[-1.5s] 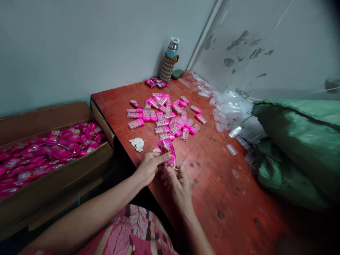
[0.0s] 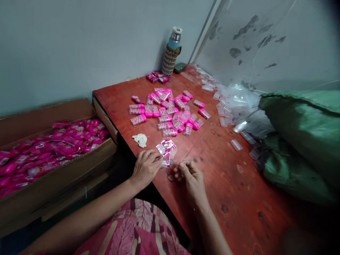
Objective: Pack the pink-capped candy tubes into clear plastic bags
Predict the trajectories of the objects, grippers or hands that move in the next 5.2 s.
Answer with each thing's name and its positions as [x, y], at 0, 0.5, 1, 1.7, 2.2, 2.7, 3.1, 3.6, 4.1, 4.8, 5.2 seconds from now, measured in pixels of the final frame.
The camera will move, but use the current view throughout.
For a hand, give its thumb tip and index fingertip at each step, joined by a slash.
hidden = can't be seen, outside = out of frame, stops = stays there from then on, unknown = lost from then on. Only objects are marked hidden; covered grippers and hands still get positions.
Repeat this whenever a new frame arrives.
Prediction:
pink-capped candy tube: [188, 130] [188, 130] [188, 130] [176, 154] [169, 160] [170, 156] [167, 155] hidden hidden hidden hidden
pink printed plastic sleeve: [167, 157] [172, 159] [166, 153] [159, 146] [164, 145] [169, 149] [167, 150] hidden hidden hidden hidden
left hand: [163, 165]/[165, 160] [170, 167]/[172, 156] unknown
right hand: [181, 164]/[180, 167] [178, 159]/[182, 153] [187, 137]/[186, 137] [180, 156]/[180, 156] [170, 163]/[170, 163] [170, 162]/[171, 162] [170, 165]/[173, 160] [172, 161]/[172, 163] [176, 155]/[177, 152] [189, 133]/[187, 134] [180, 138]/[178, 129]

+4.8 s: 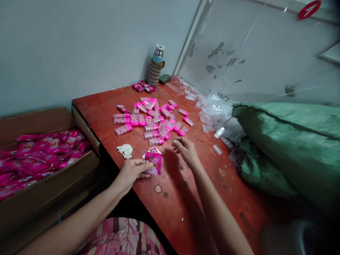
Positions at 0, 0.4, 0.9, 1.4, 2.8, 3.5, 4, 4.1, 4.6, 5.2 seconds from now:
pink-capped candy tube: [183, 131] [183, 131] [183, 131] [184, 141] [156, 164] [154, 159] [111, 144] [83, 143] hidden hidden
pink printed plastic sleeve: [154, 163] [153, 157] [144, 160] [143, 153] [154, 149] [154, 154] [110, 141] [84, 141] hidden hidden
left hand: [154, 164]/[152, 168] [153, 158]/[151, 161] [144, 160]/[143, 163] [142, 150]/[141, 153] [158, 158]/[155, 165] [156, 161]/[155, 169] [111, 150]/[123, 151] [106, 149]/[119, 148] [155, 159]/[157, 154] [152, 160]/[153, 164]
right hand: [173, 142]/[172, 142] [164, 148]/[162, 139] [181, 135]/[177, 131] [183, 145]/[186, 145] [152, 170]/[152, 174] [154, 170]/[152, 172] [158, 165]/[159, 165] [163, 162]/[162, 164] [165, 160]/[164, 156] [156, 157]/[159, 150]

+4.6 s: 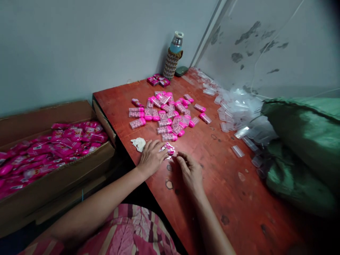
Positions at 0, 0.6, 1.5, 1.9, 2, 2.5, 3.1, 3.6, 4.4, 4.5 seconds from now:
pink-capped candy tube: [169, 137] [169, 137] [171, 143] [173, 145] [175, 146] [179, 147] [184, 148] [167, 158] stops
pink printed plastic sleeve: [168, 149] [165, 150] [153, 153] [149, 154] [145, 153] [146, 157] [151, 144] [158, 145] [162, 147] [161, 147]
left hand: [168, 155]/[171, 150] [166, 155]/[167, 160] [155, 152]/[149, 158] [150, 152]/[150, 157] [145, 152]/[145, 156] [148, 149]/[144, 154] [150, 144]/[150, 145] [158, 146]/[158, 146] [167, 152]/[166, 157] [168, 152]/[167, 157]
right hand: [179, 157]/[177, 153] [170, 153]/[173, 146] [171, 141]/[170, 140] [164, 153]/[167, 150] [162, 156]/[166, 152] [179, 145]/[169, 139] [181, 153]/[183, 157] [167, 166]/[166, 167] stops

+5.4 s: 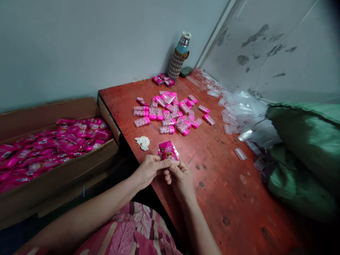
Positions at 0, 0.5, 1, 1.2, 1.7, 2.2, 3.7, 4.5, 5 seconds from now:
pink-capped candy tube: [167, 130] [167, 130] [167, 130] [167, 130] [164, 129] [168, 139] hidden [155, 152] [154, 153]
pink printed plastic sleeve: [164, 159] [164, 159] [168, 159] [169, 156] [159, 154] [149, 148] [153, 141] [150, 141] [150, 142]
left hand: [173, 161]/[172, 169] [136, 144]/[138, 135] [162, 165]/[167, 160] [166, 165]/[168, 153] [160, 155]/[157, 160] [149, 143]/[148, 147] [158, 146]/[158, 151] stops
right hand: [169, 163]/[171, 168] [181, 158]/[179, 164] [174, 160]/[175, 159] [173, 156]/[176, 151] [162, 134]/[163, 127] [173, 136]/[180, 135] unknown

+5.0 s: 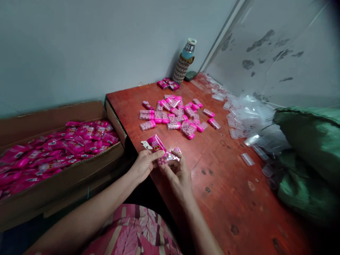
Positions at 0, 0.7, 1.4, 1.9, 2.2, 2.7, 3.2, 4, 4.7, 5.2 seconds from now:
pink-capped candy tube: hidden [188, 132] [188, 132] [188, 132] [188, 132] [188, 132] [195, 127] [174, 160] [174, 156] [173, 154]
pink printed plastic sleeve: hidden hidden [174, 157] [176, 155] [182, 154] [175, 161] [162, 148] [166, 144] [172, 144] [169, 143]
left hand: [164, 152]/[165, 156] [161, 158]/[161, 162] [138, 140]/[139, 133] [173, 158]/[176, 155] [178, 161]/[180, 151] [177, 162]/[173, 167] [166, 146]/[163, 150] [171, 147]/[169, 149] [176, 150]/[174, 155] [174, 149]/[174, 153]
right hand: [164, 165]/[172, 152] [160, 173]/[166, 157] [185, 161]/[184, 160] [186, 162]/[184, 158] [186, 155]/[190, 148] [193, 136]/[193, 137] [197, 129]/[197, 132] [177, 161]/[178, 160] [176, 160]/[177, 159] [174, 161]/[177, 158]

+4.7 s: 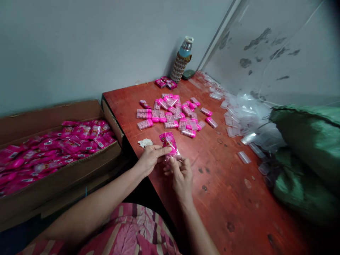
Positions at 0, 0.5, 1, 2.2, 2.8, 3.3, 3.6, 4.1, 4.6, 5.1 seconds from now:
pink-capped candy tube: hidden hidden hidden [183, 124] [183, 124] [183, 124] [183, 124] [181, 121] [167, 152] [169, 153]
pink printed plastic sleeve: hidden hidden hidden [164, 151] [164, 151] [168, 150] [166, 151] [154, 147] [158, 140] [163, 139]
left hand: [172, 149]/[170, 154] [170, 148]/[170, 152] [168, 151]/[166, 158] [154, 147]/[155, 138] [164, 154]/[166, 149] [167, 155]/[167, 141] [169, 155]/[164, 162] [158, 142]/[156, 146] [157, 136]/[157, 138] [166, 142]/[166, 145]
right hand: [172, 159]/[174, 158] [170, 159]/[173, 157] [171, 164]/[172, 157] [175, 153]/[172, 145] [181, 156]/[178, 151] [175, 149]/[179, 142] [173, 149]/[174, 143] [179, 124]/[183, 124] [170, 156]/[169, 156] [172, 155]/[170, 155]

